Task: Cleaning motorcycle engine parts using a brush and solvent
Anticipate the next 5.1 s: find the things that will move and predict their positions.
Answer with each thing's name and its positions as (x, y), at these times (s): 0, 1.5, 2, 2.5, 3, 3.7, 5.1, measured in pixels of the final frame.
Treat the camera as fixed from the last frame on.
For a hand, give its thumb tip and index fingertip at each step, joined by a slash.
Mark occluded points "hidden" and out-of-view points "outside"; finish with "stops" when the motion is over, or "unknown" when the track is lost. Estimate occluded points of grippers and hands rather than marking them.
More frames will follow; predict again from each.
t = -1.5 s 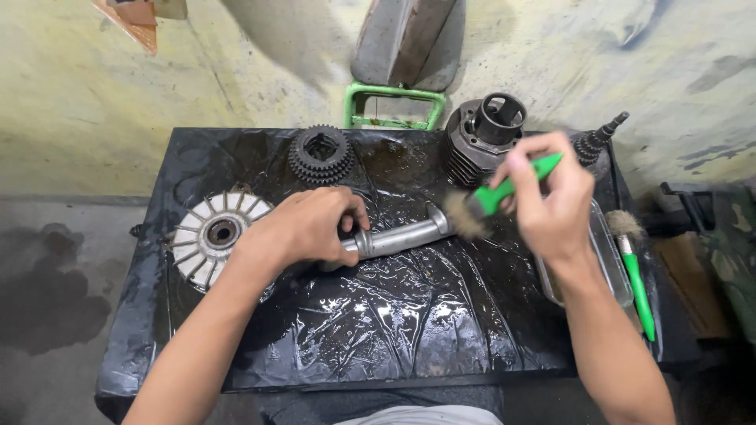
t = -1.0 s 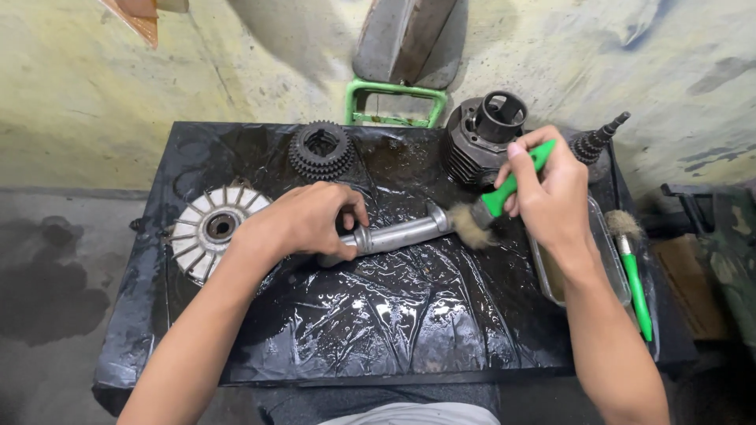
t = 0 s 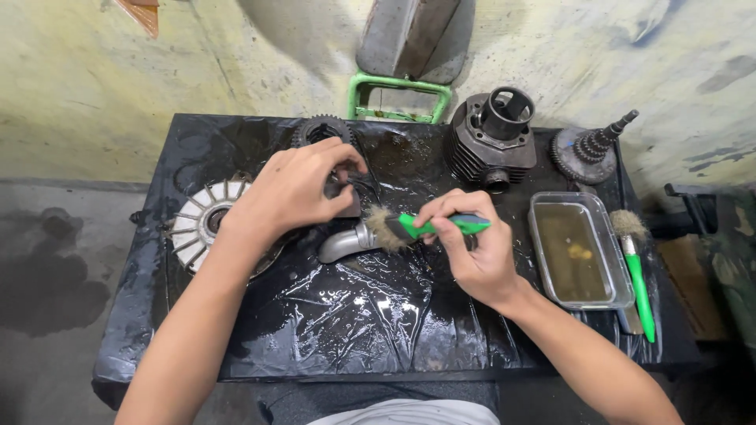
green-handled brush: (425, 226) (388, 241) (373, 256) (386, 249) (396, 237) (438, 221) (460, 207)
left hand: (347, 193)/(357, 170) (346, 178)/(365, 160) (347, 179)/(365, 161) (342, 177)/(361, 159) (344, 178)/(362, 160) (343, 178)/(360, 158) (347, 183)/(363, 165)
right hand: (436, 216)/(439, 219) (411, 244)/(397, 246) (391, 250)/(381, 253) (409, 236)/(398, 239) (420, 225)/(411, 228) (481, 185)/(467, 190) (488, 171)/(488, 164)

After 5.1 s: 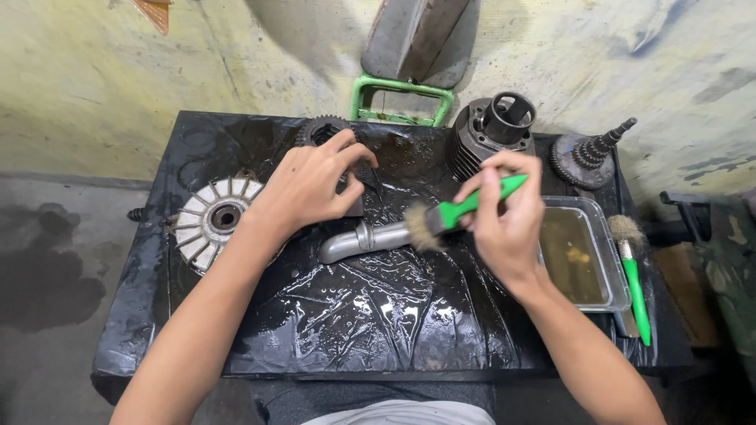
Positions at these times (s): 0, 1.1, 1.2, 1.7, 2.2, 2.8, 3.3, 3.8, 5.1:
green-handled brush: (463, 208) (475, 201) (462, 203) (449, 213) (478, 203) (464, 209) (468, 207) (436, 220) (464, 211)
right hand: (492, 173)/(492, 166) (496, 162)/(501, 147) (482, 170)/(485, 151) (462, 184)/(468, 169) (493, 168)/(495, 159) (475, 178)/(480, 169) (482, 175)/(486, 166) (449, 195)/(455, 189) (476, 182)/(473, 177)

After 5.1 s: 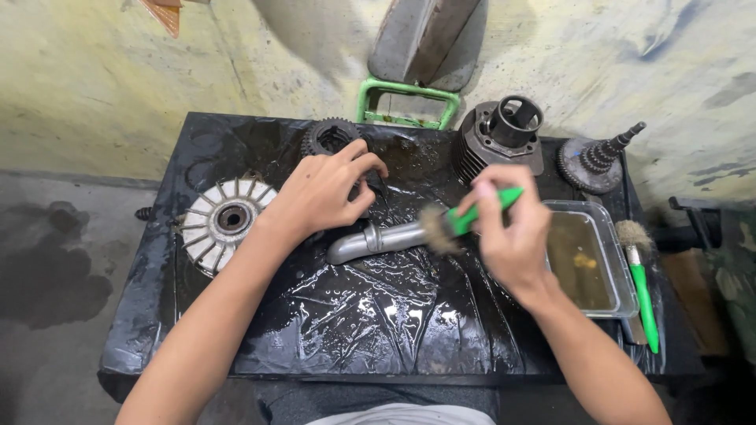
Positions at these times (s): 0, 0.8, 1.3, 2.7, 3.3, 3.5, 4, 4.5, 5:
green-handled brush: (470, 215) (439, 221) (470, 211) (528, 193) (551, 192) (563, 193) (485, 215) (614, 188) (616, 176)
long silver metal trim piece: (408, 235) (408, 235) (408, 235) (416, 232) (421, 212) (422, 235) (418, 241) stops
left hand: (365, 191)/(377, 174) (364, 190)/(378, 173) (363, 189)/(377, 171) (399, 253)/(395, 217) (406, 232)/(387, 210) (421, 244)/(397, 242) (399, 240)/(386, 216) (365, 254)/(362, 236) (347, 246)/(353, 239)
right hand: (483, 186)/(480, 181) (453, 200)/(451, 191) (480, 183)/(485, 176) (545, 154)/(546, 148) (576, 154)/(577, 150) (594, 159)/(600, 158) (493, 203)/(494, 190) (620, 150)/(621, 150) (633, 146)/(637, 144)

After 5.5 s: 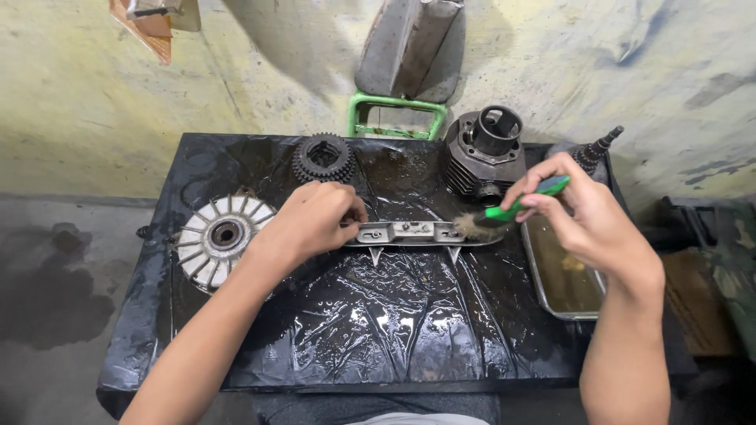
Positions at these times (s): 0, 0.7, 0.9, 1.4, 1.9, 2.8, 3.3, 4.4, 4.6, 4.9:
green-handled brush: (512, 209) (507, 216) (516, 219) (493, 216) (504, 215) (470, 220) (457, 227) (389, 244) (385, 246) (378, 250)
long silver metal trim piece: (413, 233) (420, 231) (426, 230) (424, 232) (425, 235) (422, 235) (422, 235) (429, 232) stops
left hand: (353, 225)/(358, 223) (361, 246)/(362, 216) (364, 243)/(365, 213) (363, 246)/(363, 219) stops
right hand: (530, 194)/(531, 192) (513, 207)/(509, 205) (525, 207)/(521, 206) (484, 204)/(481, 202) (500, 201)/(496, 205) (489, 203)/(489, 206) (473, 216)/(471, 218) (394, 267)/(397, 265) (393, 263)/(393, 263) (380, 281)/(376, 276)

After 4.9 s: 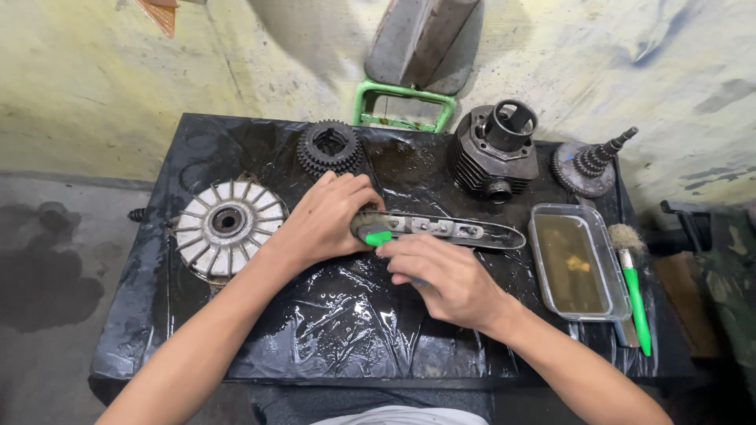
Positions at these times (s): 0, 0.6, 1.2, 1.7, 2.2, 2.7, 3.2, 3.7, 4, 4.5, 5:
green-handled brush: (390, 244) (390, 246) (401, 238) (400, 238) (400, 240) (397, 242) (399, 237) stops
right hand: (391, 276)/(387, 271) (386, 277)/(382, 269) (411, 250)/(398, 251) (407, 251)/(395, 252) (404, 257)/(395, 255) (401, 263)/(390, 259) (404, 259)/(395, 258) (418, 252)/(405, 254) (421, 248)/(411, 248) (412, 256)/(405, 257) (412, 252)/(403, 252)

